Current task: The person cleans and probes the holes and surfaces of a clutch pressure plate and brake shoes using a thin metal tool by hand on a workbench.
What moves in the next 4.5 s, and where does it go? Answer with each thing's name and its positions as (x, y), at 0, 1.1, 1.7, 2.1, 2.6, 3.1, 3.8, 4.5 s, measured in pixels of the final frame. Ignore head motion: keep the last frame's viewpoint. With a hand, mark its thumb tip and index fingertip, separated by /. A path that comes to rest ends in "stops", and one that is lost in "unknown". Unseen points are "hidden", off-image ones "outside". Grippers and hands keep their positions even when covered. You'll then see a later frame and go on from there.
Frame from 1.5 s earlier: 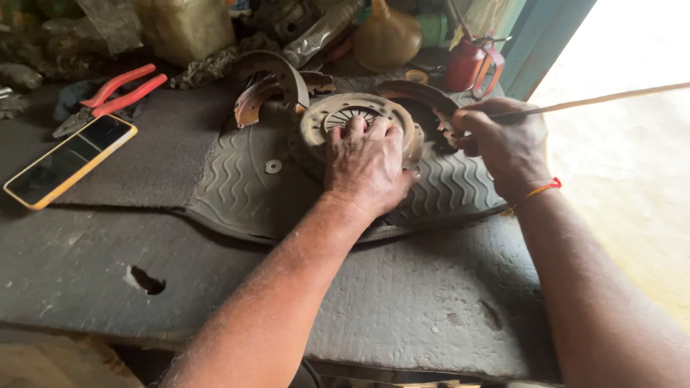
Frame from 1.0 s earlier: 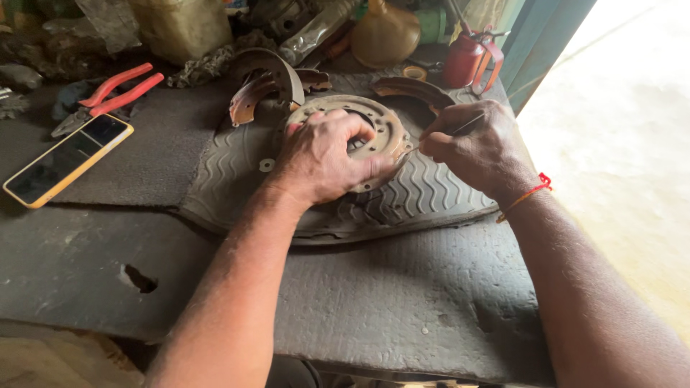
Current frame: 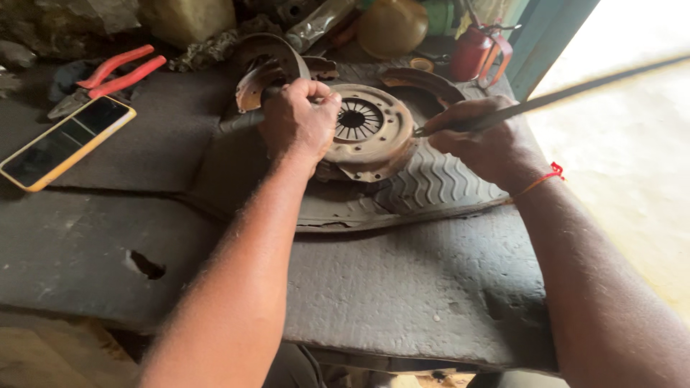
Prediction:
long thin metal hacksaw blade: (548, 99) (535, 87) (529, 93) (535, 99) (537, 97) (537, 92) (522, 86) (515, 87)
right hand: (434, 144)/(428, 131) (436, 137)/(434, 130) (431, 135)/(428, 127) (433, 128)/(425, 116) (430, 143)/(418, 122) (427, 138)/(419, 119) (428, 137)/(418, 123) (427, 130)/(418, 118)

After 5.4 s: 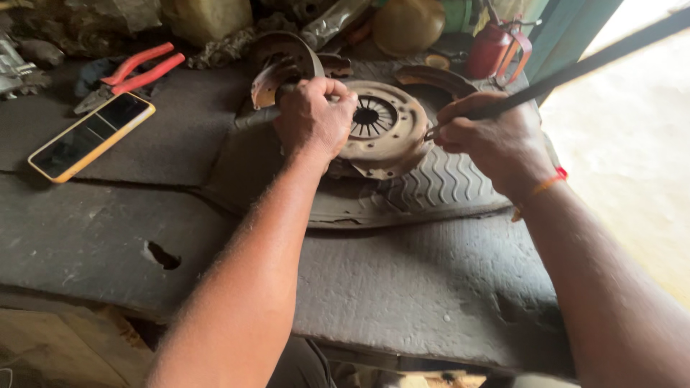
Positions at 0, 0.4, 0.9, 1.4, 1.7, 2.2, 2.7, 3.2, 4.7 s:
long thin metal hacksaw blade: (552, 82) (538, 78) (515, 82) (535, 85) (528, 86) (522, 88) (531, 88) (539, 91) (589, 87)
left hand: (352, 97)/(345, 101) (356, 97)/(347, 101) (354, 98)/(345, 103) (348, 97)/(341, 102) (351, 98)/(342, 102) (351, 98)/(343, 104) (353, 99)/(345, 103) (354, 98)/(346, 104) (407, 178)/(397, 121)
right hand: (445, 125)/(441, 115) (445, 124)/(440, 120) (446, 123)/(441, 120) (449, 135)/(442, 123) (447, 135)/(436, 123) (441, 141)/(433, 130) (454, 144)/(443, 132) (444, 129)/(441, 119) (465, 116)/(462, 110)

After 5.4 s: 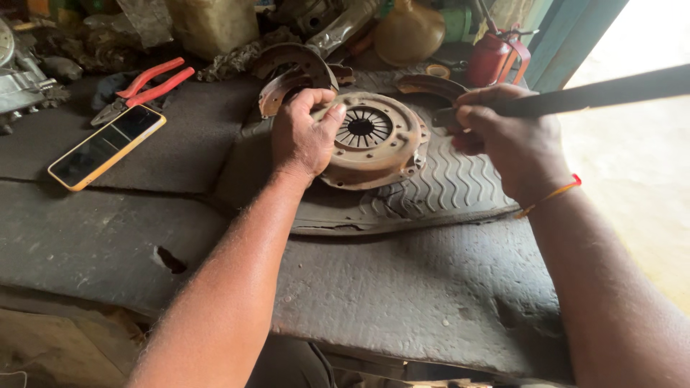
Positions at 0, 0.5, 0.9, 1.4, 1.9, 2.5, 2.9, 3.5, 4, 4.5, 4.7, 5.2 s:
round rusty clutch pressure plate: (361, 135) (363, 134) (362, 135) (363, 134) (377, 151) stops
long thin metal hacksaw blade: (561, 101) (540, 100) (532, 97) (532, 86) (558, 108) (545, 97) (521, 97) (537, 99) (538, 100) (539, 99) (538, 97) (523, 99)
left hand: (343, 105)/(331, 97) (345, 106)/(333, 99) (346, 106)/(334, 99) (344, 110)/(331, 100) (352, 135)/(353, 111) stops
right hand: (462, 112)/(458, 105) (443, 127)/(436, 120) (434, 129)/(427, 124) (435, 121)/(427, 119) (476, 121)/(469, 117) (460, 138)/(454, 136) (449, 146)/(442, 141) (459, 147)/(451, 140) (457, 148)/(448, 140) (450, 145)/(445, 137) (449, 142)/(443, 136) (451, 134)/(444, 131)

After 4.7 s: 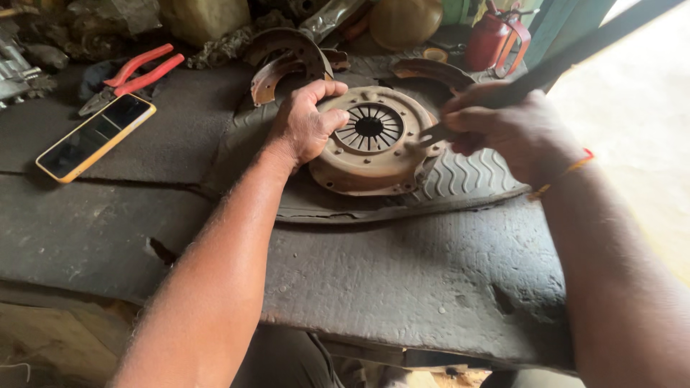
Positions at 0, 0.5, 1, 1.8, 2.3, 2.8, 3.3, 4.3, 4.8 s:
round rusty clutch pressure plate: (369, 134) (369, 135) (371, 136) (373, 134) (367, 135) (368, 115) (368, 125) (373, 124) (378, 123)
long thin metal hacksaw blade: (541, 74) (526, 77) (527, 76) (565, 82) (559, 61) (528, 41) (511, 52) (485, 62) (492, 53)
left hand: (344, 115)/(346, 91) (345, 117)/(346, 92) (346, 117)/(348, 92) (347, 116)/(348, 92) (441, 185)/(392, 107) (403, 181)/(401, 107) (340, 94)/(319, 79) (351, 102)/(329, 84) (355, 102)/(332, 83)
right hand: (447, 126)/(441, 119) (449, 117)/(442, 114) (446, 118)/(441, 116) (468, 109)/(467, 100) (474, 117)/(470, 109) (467, 93)/(469, 85) (451, 101)/(460, 90) (439, 110)/(444, 99) (434, 103)/(439, 93)

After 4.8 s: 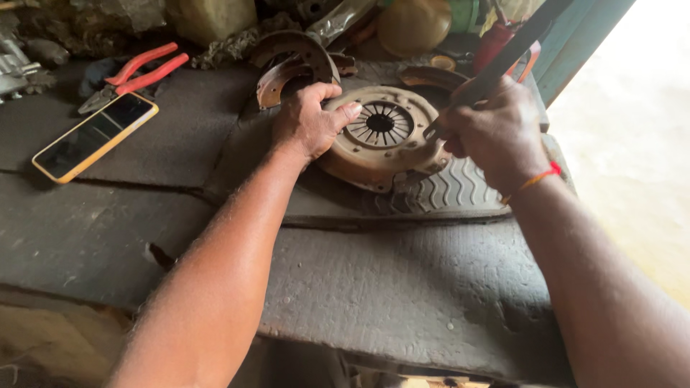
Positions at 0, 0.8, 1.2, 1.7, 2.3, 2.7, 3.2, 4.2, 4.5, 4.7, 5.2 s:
long thin metal hacksaw blade: (495, 69) (511, 72) (513, 75) (498, 79) (514, 82) (530, 79) (500, 84) (528, 80) (570, 77) (571, 77) (546, 79)
right hand: (438, 114)/(442, 104) (450, 122)/(454, 107) (447, 123)/(449, 105) (447, 127)/(450, 117) (445, 112)/(459, 118) (438, 119)/(458, 122) (436, 118)/(453, 122) (443, 110)/(451, 115) (473, 102)/(477, 104) (475, 107)/(478, 102) (460, 119)/(460, 120)

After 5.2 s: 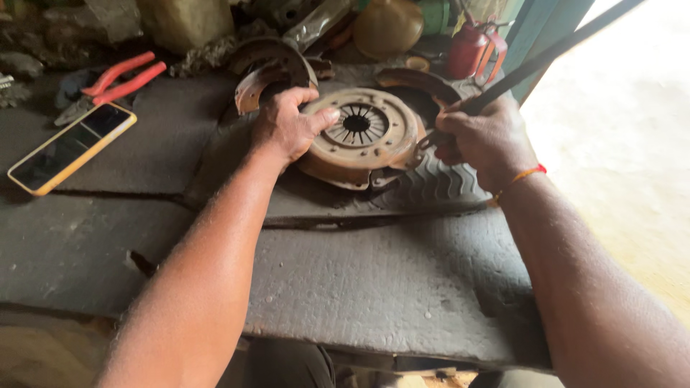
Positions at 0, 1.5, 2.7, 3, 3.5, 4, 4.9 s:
long thin metal hacksaw blade: (520, 74) (493, 74) (516, 65) (552, 65) (572, 64) (539, 64) (543, 70)
left hand: (336, 114)/(313, 92) (335, 116)/(313, 95) (333, 118)/(308, 96) (396, 154)/(353, 106) (390, 178)/(384, 122) (390, 175)/(384, 127) (354, 105)/(341, 95)
right hand: (439, 118)/(439, 119) (434, 119)/(436, 120) (432, 103)/(428, 112) (451, 95)/(447, 97) (453, 96)/(451, 96) (435, 113)/(430, 111) (448, 112)/(446, 102)

